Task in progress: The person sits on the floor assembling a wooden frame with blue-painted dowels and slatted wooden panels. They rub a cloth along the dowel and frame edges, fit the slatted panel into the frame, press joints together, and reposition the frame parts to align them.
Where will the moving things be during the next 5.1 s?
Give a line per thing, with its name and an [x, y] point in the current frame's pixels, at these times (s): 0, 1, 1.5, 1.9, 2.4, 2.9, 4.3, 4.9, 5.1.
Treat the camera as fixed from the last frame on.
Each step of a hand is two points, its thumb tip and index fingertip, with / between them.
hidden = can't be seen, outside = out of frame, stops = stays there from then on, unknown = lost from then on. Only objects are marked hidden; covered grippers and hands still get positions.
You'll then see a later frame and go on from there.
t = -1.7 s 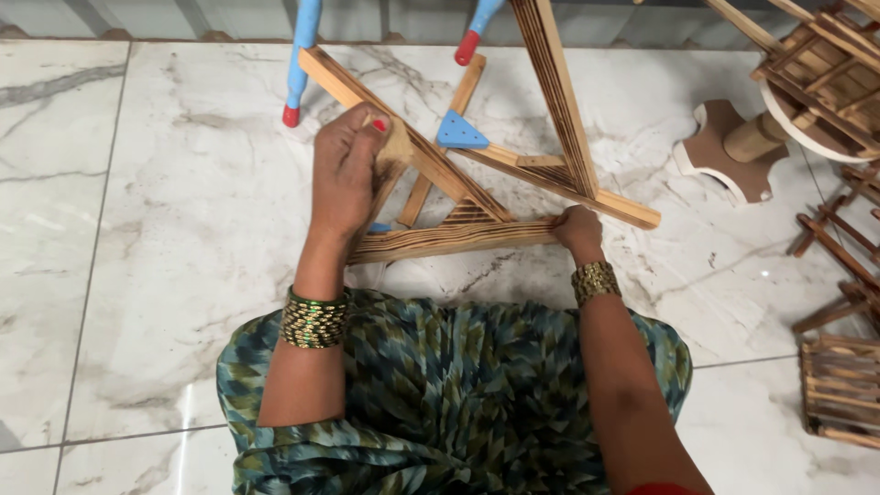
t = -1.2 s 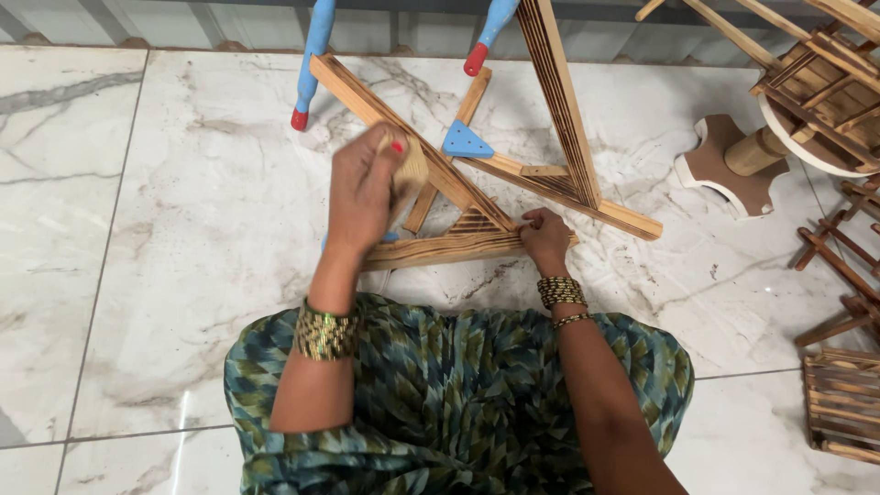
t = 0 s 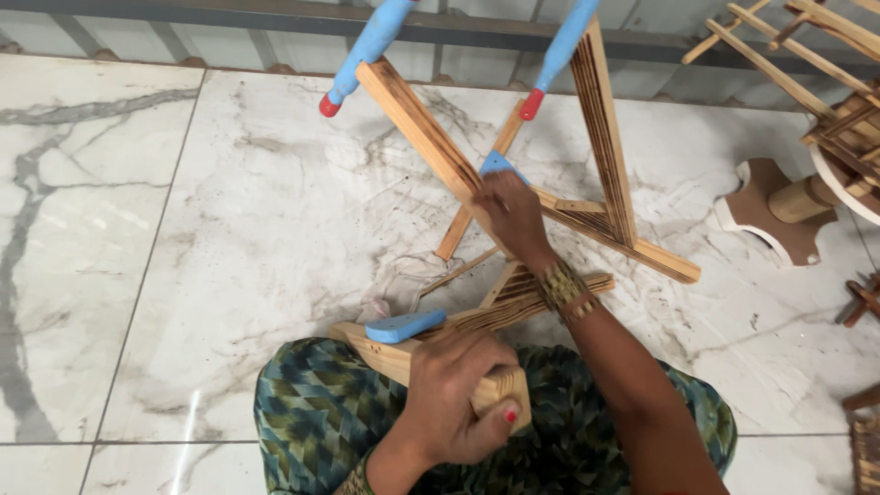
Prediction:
wooden walker frame with blue and red handle: [461, 179] [446, 165] [487, 297] [465, 173] [453, 157] [466, 167] [452, 202] [472, 241] [475, 242]
small orange-brown cloth: hidden hidden [410, 65] [501, 234] [444, 119] hidden [495, 222] [395, 185] hidden
left hand: [521, 400]/[505, 368] [530, 435]/[517, 399] [539, 437]/[523, 401] [530, 426]/[512, 397] [530, 438]/[514, 407] [538, 452]/[525, 414] [305, 310]/[277, 259] [297, 336]/[295, 312] [277, 315]/[275, 290]
right hand: [482, 195]/[484, 195] [470, 193]/[469, 193] [387, 116]/[376, 108] [504, 264]/[506, 266] [454, 120]/[445, 112] [484, 161]/[474, 179] [466, 227]/[493, 204] [410, 198]/[413, 144] [420, 206]/[433, 155]

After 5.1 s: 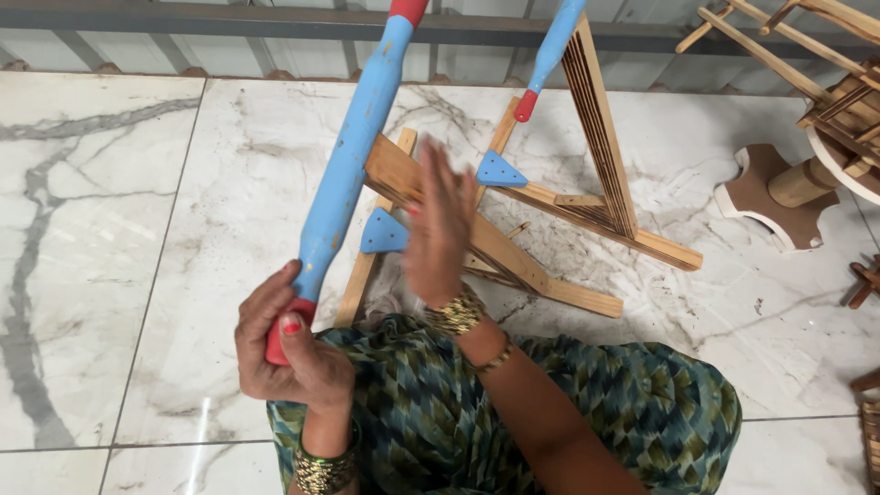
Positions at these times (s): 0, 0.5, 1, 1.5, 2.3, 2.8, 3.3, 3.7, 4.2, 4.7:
wooden walker frame with blue and red handle: [477, 234] [455, 221] [466, 232] [450, 218] [456, 218] [386, 245] [397, 191] [433, 200] [439, 199] [451, 211]
small orange-brown cloth: hidden hidden hidden [354, 124] [331, 161] [317, 184] [321, 95] [339, 33] [416, 8] [473, 126]
left hand: [287, 310]/[284, 287] [327, 326]/[317, 301] [321, 349]/[263, 294] [295, 353]/[274, 286] [340, 313]/[224, 203] [351, 255]/[274, 202] [344, 276]/[305, 224] [345, 276]/[308, 227] [358, 283]/[315, 234] [372, 294]/[327, 245]
right hand: [422, 202]/[433, 151] [506, 251]/[515, 221] [346, 219]/[317, 182] [370, 106]/[368, 126] [311, 333]/[294, 307] [344, 175]/[326, 187] [365, 113]/[344, 105] [376, 38]/[346, 33] [397, 0]/[395, 2] unknown

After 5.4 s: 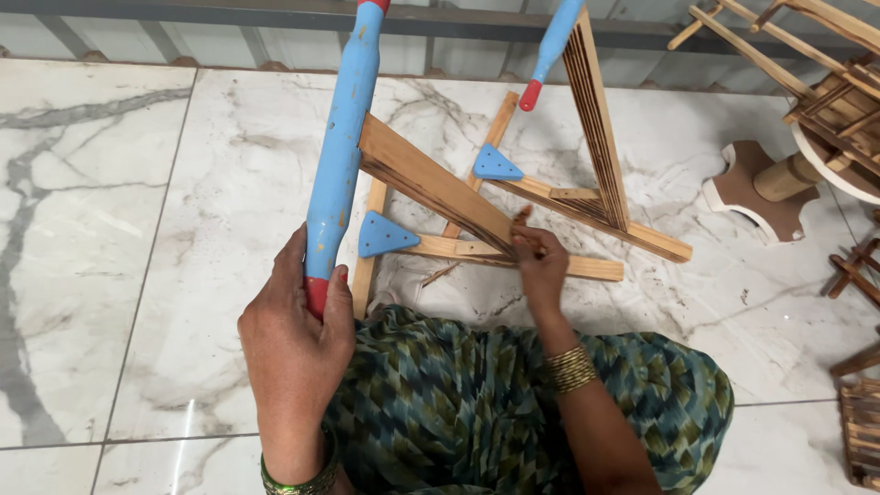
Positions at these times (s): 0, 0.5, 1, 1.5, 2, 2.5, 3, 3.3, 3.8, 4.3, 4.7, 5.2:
wooden walker frame with blue and red handle: [447, 194] [469, 212] [447, 194] [439, 190] [433, 189] [441, 192] [462, 205] [451, 191] [445, 205] stops
small orange-brown cloth: [525, 234] [363, 143] [472, 220] [454, 162] [455, 170] [525, 246] [346, 123] [467, 183] [452, 186] [456, 212] [468, 222] [479, 217]
left hand: [338, 273]/[304, 224] [331, 268]/[299, 223] [339, 278]/[305, 229] [336, 279]/[302, 230] [331, 284]/[296, 237] [308, 259]/[278, 219] [313, 261]/[282, 210] [319, 245]/[298, 187] [393, 110]/[345, 108] [394, 122]/[350, 118] [389, 115]/[349, 119] [385, 117]/[346, 115]
right hand: [510, 232]/[513, 222] [382, 185]/[374, 173] [472, 231]/[471, 225] [462, 202]/[452, 185] [451, 205]/[449, 188] [520, 249]/[520, 241] [369, 147]/[365, 129] [480, 187]/[473, 185] [465, 198]/[459, 194] [474, 225]/[466, 219] [474, 234]/[475, 226] [481, 234]/[482, 227]

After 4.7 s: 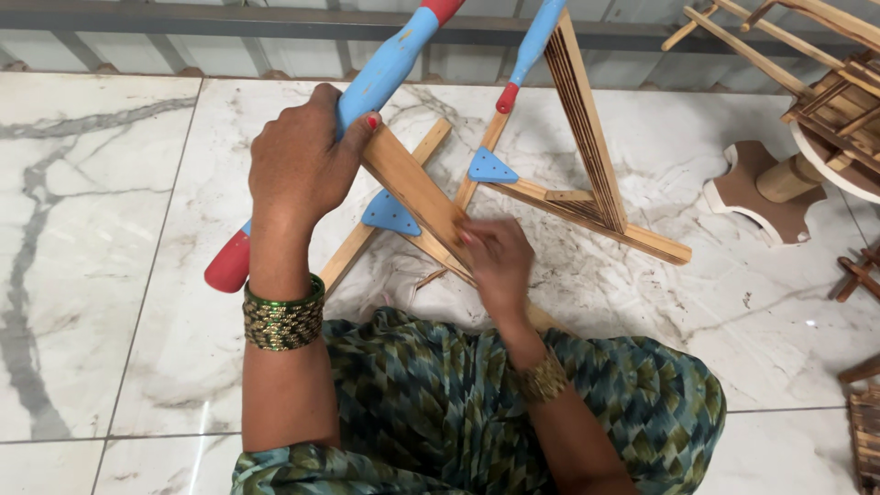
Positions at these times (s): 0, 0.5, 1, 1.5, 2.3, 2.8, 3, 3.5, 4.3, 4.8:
wooden walker frame with blue and red handle: [429, 203] [430, 208] [426, 217] [430, 231] [438, 242] [430, 231] [404, 228] [435, 235] [427, 245] [400, 309]
small orange-brown cloth: [461, 224] [471, 219] [439, 181] [438, 22] outside [410, 138] [385, 165] [520, 291] [524, 303] [400, 282]
left hand: [374, 119]/[337, 123] [371, 121]/[334, 119] [360, 136]/[334, 132] [365, 157]/[344, 150] [364, 162]/[341, 151] [362, 157]/[338, 148] [354, 156]/[331, 147] [351, 138]/[323, 129] [338, 169]/[305, 151] [321, 305]/[256, 263]
right hand: [467, 236]/[467, 228] [474, 236]/[475, 229] [459, 202]/[453, 196] outside [442, 7]/[429, 9] [406, 128]/[398, 120] [393, 159]/[384, 156] [520, 284]/[521, 277] [524, 296]/[522, 287] [428, 291]/[410, 279]

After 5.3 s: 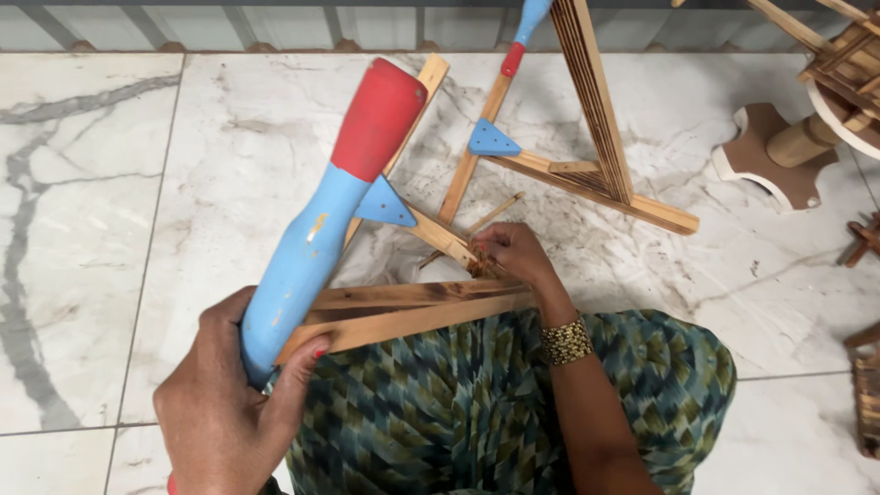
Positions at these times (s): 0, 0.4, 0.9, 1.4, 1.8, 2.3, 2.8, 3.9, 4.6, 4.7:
wooden walker frame with blue and red handle: [413, 311] [413, 313] [415, 312] [412, 311] [420, 286] [416, 291] [409, 289] [422, 312] [418, 321] [419, 322]
small orange-brown cloth: [480, 260] [440, 243] [456, 234] [466, 236] [515, 265] [486, 259] [508, 271] [490, 241] [388, 149] [415, 106]
left hand: [323, 342]/[253, 296] [323, 348]/[252, 304] [320, 349]/[250, 309] [322, 340]/[249, 297] [318, 289]/[246, 250] [310, 294]/[236, 257] [311, 292]/[237, 253] [324, 338]/[254, 297] [340, 374]/[285, 325] [342, 374]/[287, 328]
right hand: [482, 245]/[476, 243] [434, 236]/[435, 232] [458, 236]/[459, 229] [473, 237]/[469, 235] [518, 268]/[514, 266] [488, 257]/[486, 256] [505, 274]/[508, 272] [497, 239]/[496, 241] [398, 166]/[390, 155] [417, 125]/[413, 112]

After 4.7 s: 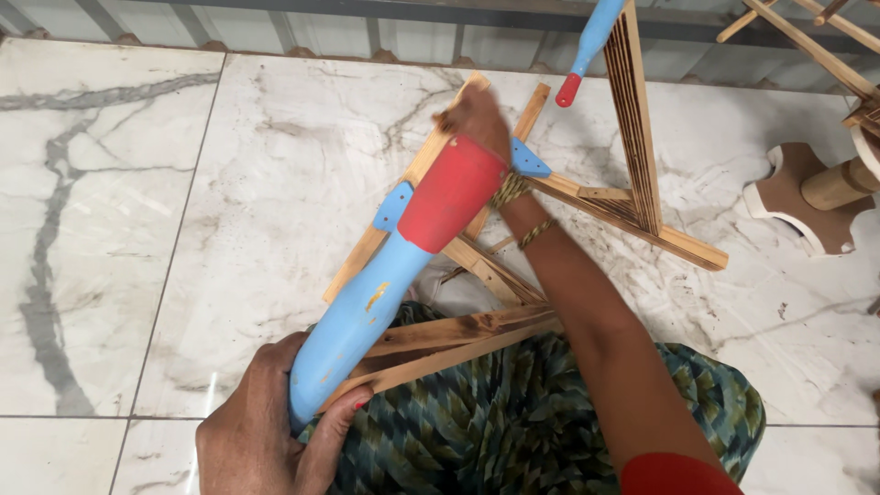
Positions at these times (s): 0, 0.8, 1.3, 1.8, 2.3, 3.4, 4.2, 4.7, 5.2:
wooden walker frame with blue and red handle: [443, 344] [449, 348] [455, 352] [447, 347] [441, 343] [444, 250] [409, 153] [415, 153] [444, 179]
small orange-brown cloth: [447, 121] [454, 90] [459, 71] [443, 173] [476, 244] hidden [495, 194] [520, 249] [420, 105]
left hand: [361, 391]/[310, 339] [368, 404]/[315, 356] [368, 417]/[317, 369] [364, 411]/[312, 364] [338, 381]/[280, 335] [334, 202]/[273, 160] [293, 33]/[255, 39] [327, 53]/[250, 14] [316, 28]/[253, 24]
right hand: [446, 139]/[444, 127] [434, 109]/[430, 104] [475, 85]/[459, 79] [458, 176]/[444, 171] [480, 248]/[483, 245] [539, 310]/[538, 276] [463, 203]/[464, 191] [519, 236]/[520, 230] [390, 147]/[392, 128]

